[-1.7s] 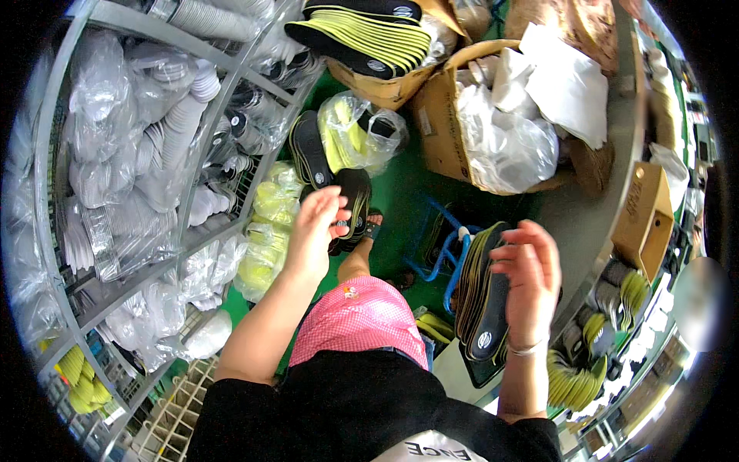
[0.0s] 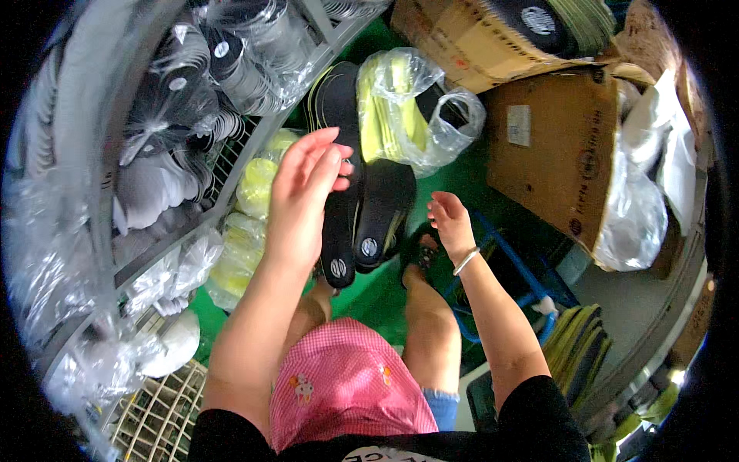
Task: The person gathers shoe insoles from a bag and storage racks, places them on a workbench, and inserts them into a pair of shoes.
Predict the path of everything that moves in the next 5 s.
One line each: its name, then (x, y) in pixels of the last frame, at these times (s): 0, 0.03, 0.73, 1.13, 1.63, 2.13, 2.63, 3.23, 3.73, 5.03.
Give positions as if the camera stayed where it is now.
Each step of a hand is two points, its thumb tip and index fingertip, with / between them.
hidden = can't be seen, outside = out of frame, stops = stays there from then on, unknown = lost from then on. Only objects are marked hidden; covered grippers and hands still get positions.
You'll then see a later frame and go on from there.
clear plastic bag: (416, 111) (416, 111) (412, 106) (407, 111) (403, 111) (404, 112) (395, 138) (395, 138) (395, 138) (397, 126)
stack of black and yellow insoles: (337, 110) (337, 110) (339, 128) (305, 135) (309, 99) (319, 127) (330, 114) hidden hidden (347, 126)
stack of black and yellow insoles: hidden hidden (398, 105) (398, 112) (397, 116) (429, 103) (440, 120) (365, 175) (313, 130) (315, 131)
left hand: (328, 160)/(331, 141) (326, 155)/(324, 142) (327, 113)/(322, 112) (293, 120)/(305, 118) (294, 107)/(309, 100) (305, 114)/(320, 111) (314, 109)/(327, 105) (377, 163)/(341, 112) (300, 119)/(318, 106) (290, 130)/(306, 125)
right hand: (433, 200)/(432, 193) (425, 196)/(425, 189) (407, 130)/(422, 117) (408, 134)/(422, 115) (392, 143)/(414, 112) (425, 129)/(443, 114) (465, 139)/(473, 120) (406, 170)/(407, 162) (431, 80)/(438, 67) (363, 126)/(373, 110)

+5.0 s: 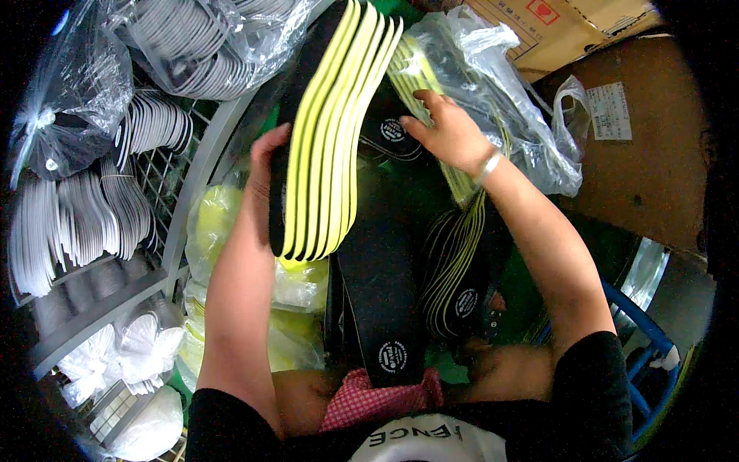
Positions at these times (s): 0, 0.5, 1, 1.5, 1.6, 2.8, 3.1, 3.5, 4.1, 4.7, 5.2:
clear plastic bag: (491, 104) (488, 108) (500, 107) (507, 95) (506, 97) (496, 110) (511, 113) (508, 118) (568, 107) (585, 119) (550, 156)
stack of black and yellow insoles: (383, 125) (366, 113) (336, 117) (310, 122) stops
stack of black and yellow insoles: (329, 129) (279, 139) (367, 119) (392, 72) (385, 79) (372, 64) stops
stack of black and yellow insoles: hidden hidden hidden hidden hidden hidden hidden hidden (528, 89) (524, 94) (522, 20)
stack of black and yellow insoles: hidden hidden hidden hidden hidden (479, 102) (492, 103) (492, 109) (559, 103) (561, 112) (585, 118)
left hand: (283, 128)/(312, 122) (228, 113)/(254, 100) (332, 92)/(359, 90) (383, 59)/(390, 61) (379, 66)/(382, 68) (425, 90)/(413, 56) (441, 96)/(428, 61) (443, 99)/(429, 64) (537, 128)/(568, 99) (527, 154)/(543, 130) (509, 42)/(496, 24)
right hand: (412, 121)/(425, 98) (375, 124)/(389, 105) (389, 135)/(389, 118) (460, 134)/(453, 117) (467, 135)/(462, 119) (492, 129)/(523, 102) (497, 124)/(533, 99) (499, 133)/(516, 103) (567, 157)/(579, 124) (562, 175)/(574, 138) (606, 170)/(615, 137)

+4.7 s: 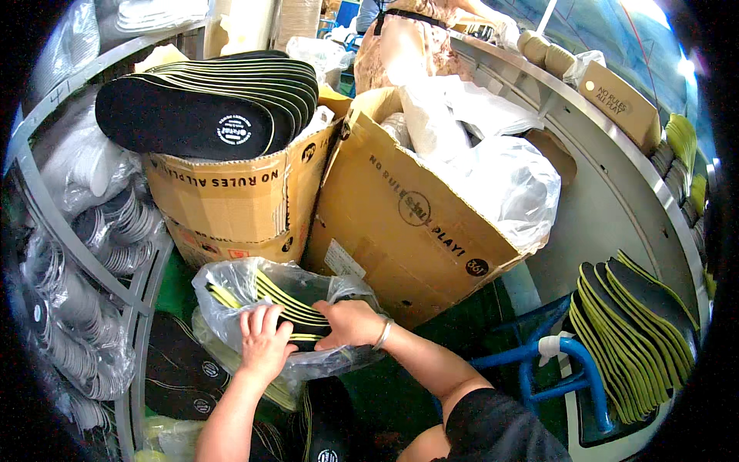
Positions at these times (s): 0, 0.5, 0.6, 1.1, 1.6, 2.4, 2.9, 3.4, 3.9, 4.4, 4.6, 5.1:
clear plastic bag: (289, 318) (312, 340) (314, 332) (301, 324) (299, 322) (305, 332) (292, 323) (299, 323) (301, 321) (311, 325) stops
stack of black and yellow insoles: (179, 400) (179, 400) (179, 400) (179, 400) (179, 400) (179, 400) (179, 400) (179, 400) (179, 400) (179, 400) (179, 400) (187, 372)
stack of black and yellow insoles: (263, 318) (210, 290) (168, 306) (173, 398) (200, 391) (204, 359) (197, 353) (201, 353) (198, 349) (226, 347) stops
stack of black and yellow insoles: (298, 306) (308, 300) (316, 310) (325, 310) (322, 313) (335, 313) (317, 319) (322, 318) (331, 321) (334, 329) stops
left hand: (296, 351)/(289, 332) (226, 300)/(218, 287) (185, 298)/(185, 286) (153, 367)/(157, 362) (184, 374)/(192, 368) (186, 345)/(178, 353) (189, 335)/(172, 349) (188, 332)/(172, 345) (190, 327)/(168, 331) (227, 329)/(199, 331) (175, 359)/(153, 366) (189, 374)/(175, 376)
right hand: (324, 347)/(323, 311) (357, 313)/(352, 280) (365, 310)/(358, 280) (363, 306)/(362, 277) (355, 311)/(357, 288) (361, 334)/(361, 315) (356, 328)/(354, 311) (365, 326)/(361, 312) (364, 328)/(360, 310) (359, 331)/(356, 314) (362, 327)/(360, 306) (358, 330)/(355, 311)

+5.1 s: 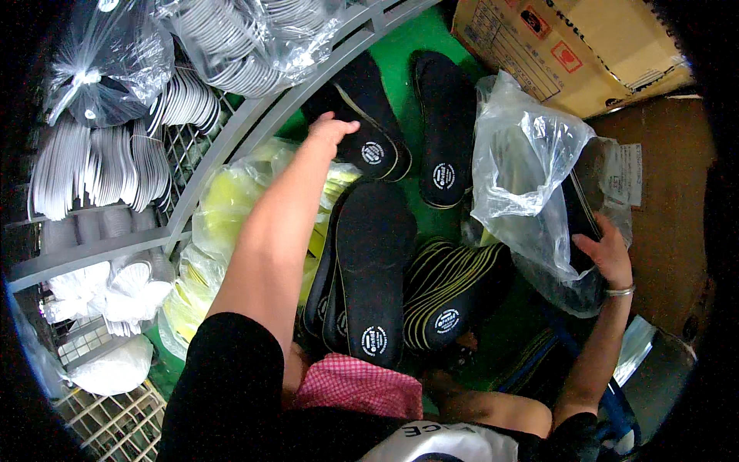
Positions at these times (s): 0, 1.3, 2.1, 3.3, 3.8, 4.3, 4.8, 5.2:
clear plastic bag: (545, 191) (567, 190) (578, 217) (515, 190) (553, 202) (563, 225) (530, 195) (513, 182)
stack of black and yellow insoles: (360, 121) (398, 125) (435, 109) stops
stack of black and yellow insoles: (580, 219) (606, 205) (508, 116) (434, 124) (479, 92) (479, 92) hidden hidden
stack of black and yellow insoles: hidden hidden hidden (508, 150) (561, 207) (674, 186) (437, 122) (425, 118)
stack of black and yellow insoles: hidden hidden hidden hidden hidden hidden (511, 169) (490, 160)
left hand: (361, 124)/(338, 117) (400, 111)/(369, 84) outside (427, 96)/(395, 92) (539, 179)/(549, 133) (510, 95)/(533, 140) (437, 123)/(443, 101) (422, 106)/(408, 86)
right hand: (579, 241)/(587, 220) (601, 255)/(618, 217) (584, 203)/(590, 175) (507, 175)/(516, 171) (569, 207)/(571, 191) (685, 223)/(689, 190) (568, 192)/(570, 188) (504, 186)/(511, 171)

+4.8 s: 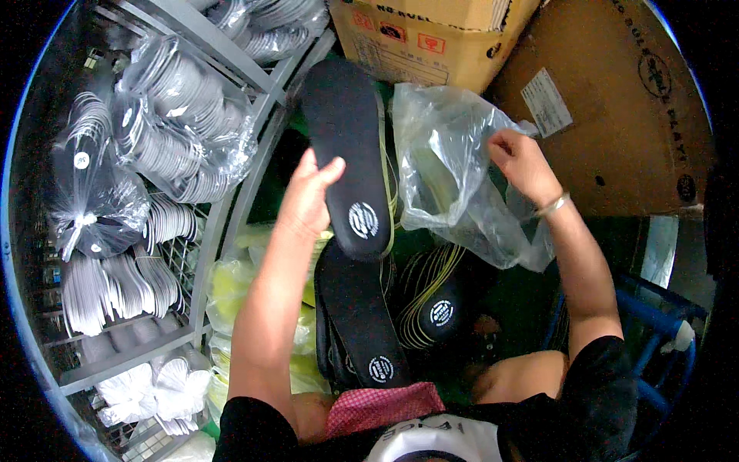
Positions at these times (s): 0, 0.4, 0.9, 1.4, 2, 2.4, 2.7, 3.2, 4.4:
clear plastic bag: (468, 173) (463, 168) (460, 176) (433, 175) (449, 182) (424, 164) (422, 163) (431, 165) (482, 120)
stack of black and yellow insoles: (350, 159) (356, 156) (355, 137) stops
stack of black and yellow insoles: (436, 162) (433, 161) (436, 154) (435, 148) (425, 146) (420, 150) (425, 157) (425, 152) (436, 103)
left hand: (346, 161)/(347, 140) (346, 149)/(331, 137) (410, 187)/(372, 157) (341, 161)/(357, 149) (408, 184)/(411, 168) (344, 129)/(373, 124) (349, 137)/(368, 117) (351, 138)/(371, 118) (444, 120)/(388, 65)
right hand: (496, 151)/(497, 146) (454, 176)/(455, 160) (438, 190)/(438, 161) (430, 167)/(431, 160) (419, 170)/(416, 161) (427, 166)/(430, 151) (445, 154)/(450, 142) (441, 169)/(441, 150) (473, 162)/(474, 141)

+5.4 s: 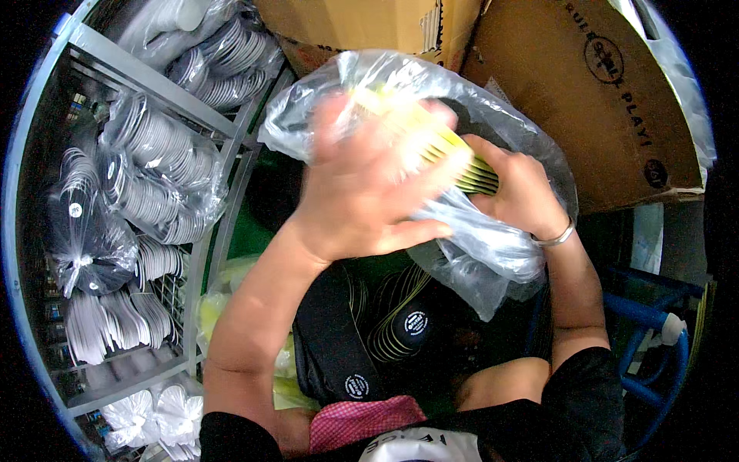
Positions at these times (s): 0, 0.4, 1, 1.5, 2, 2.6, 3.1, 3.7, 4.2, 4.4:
clear plastic bag: (450, 173) (411, 234) (435, 240) (457, 252) stops
stack of black and yellow insoles: (433, 144) (419, 96) (397, 116) (381, 185) (367, 208) (282, 199) (280, 202) (312, 200) (326, 190) (333, 194)
black and yellow insole: hidden hidden (436, 76) (397, 147) (488, 225) (473, 185) (475, 166) (353, 192) (358, 159) (354, 179)
left hand: (419, 194)/(409, 136) (333, 132)/(361, 147) (383, 192)/(416, 116) (358, 194)/(372, 160) (332, 275)/(305, 231) (279, 212)/(290, 205) (268, 206)/(286, 202) (312, 213)/(318, 205) (332, 203)/(329, 201) (361, 197)/(339, 200)
right hand: (478, 195)/(468, 141) (501, 178)/(511, 106) (465, 183)/(457, 118) (445, 223)/(429, 164) (484, 208)/(479, 206) (488, 193)/(484, 188) (489, 175)/(483, 172) (362, 170)/(338, 149) (355, 142)/(335, 120) (368, 162)/(338, 156)

